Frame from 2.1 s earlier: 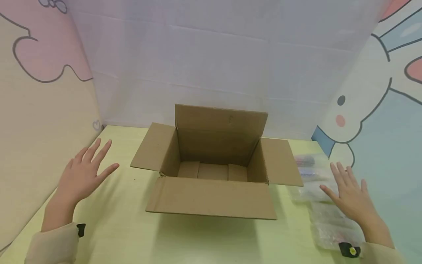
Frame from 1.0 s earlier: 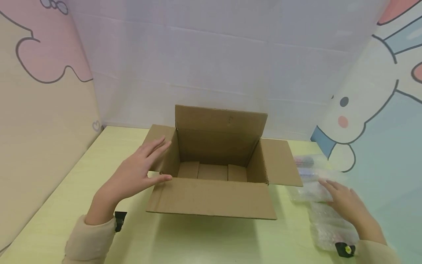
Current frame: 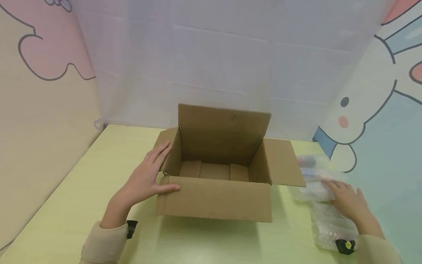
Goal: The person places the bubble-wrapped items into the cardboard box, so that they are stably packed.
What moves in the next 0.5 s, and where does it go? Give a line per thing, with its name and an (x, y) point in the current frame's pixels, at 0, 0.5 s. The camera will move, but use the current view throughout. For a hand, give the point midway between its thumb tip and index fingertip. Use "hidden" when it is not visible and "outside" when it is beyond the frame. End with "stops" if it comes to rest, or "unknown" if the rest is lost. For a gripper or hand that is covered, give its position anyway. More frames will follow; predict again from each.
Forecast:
bubble-wrapped white item: (320, 191) (328, 179)
right hand: (326, 191) (338, 182)

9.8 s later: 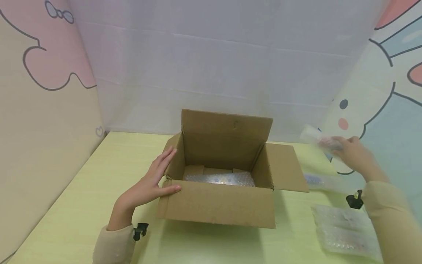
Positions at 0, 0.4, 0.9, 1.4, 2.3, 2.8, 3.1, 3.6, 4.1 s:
bubble-wrapped pink and gray item: (324, 141) (321, 129) (293, 119) (248, 133) (217, 157) (217, 163) (218, 168) stops
right hand: (331, 145) (329, 131) (304, 124) (259, 135) (220, 155) (217, 160) stops

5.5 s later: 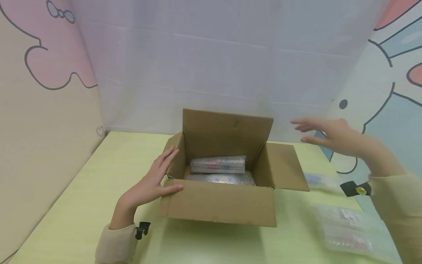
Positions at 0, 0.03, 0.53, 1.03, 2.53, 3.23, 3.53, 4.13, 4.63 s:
bubble-wrapped blue item: (323, 182) (323, 182) (323, 182) (323, 182) (324, 181) (327, 163) (327, 151) (323, 130) (288, 127)
right hand: (295, 132) (296, 133) (310, 151) (313, 172) (316, 181) (327, 164) (329, 153) (324, 132) (295, 130)

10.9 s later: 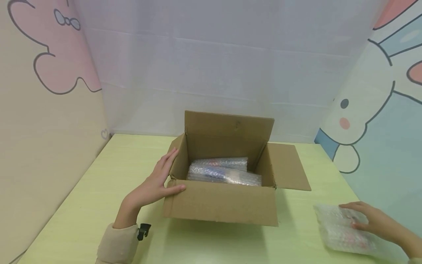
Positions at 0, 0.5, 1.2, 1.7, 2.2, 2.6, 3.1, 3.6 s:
bubble-wrapped white patterned item: (344, 216) (343, 211) (350, 166) (309, 135) (245, 139) (224, 150) (224, 160) (225, 162)
right hand: (343, 218) (342, 214) (347, 169) (306, 138) (244, 140) (218, 150) (216, 159) (217, 161)

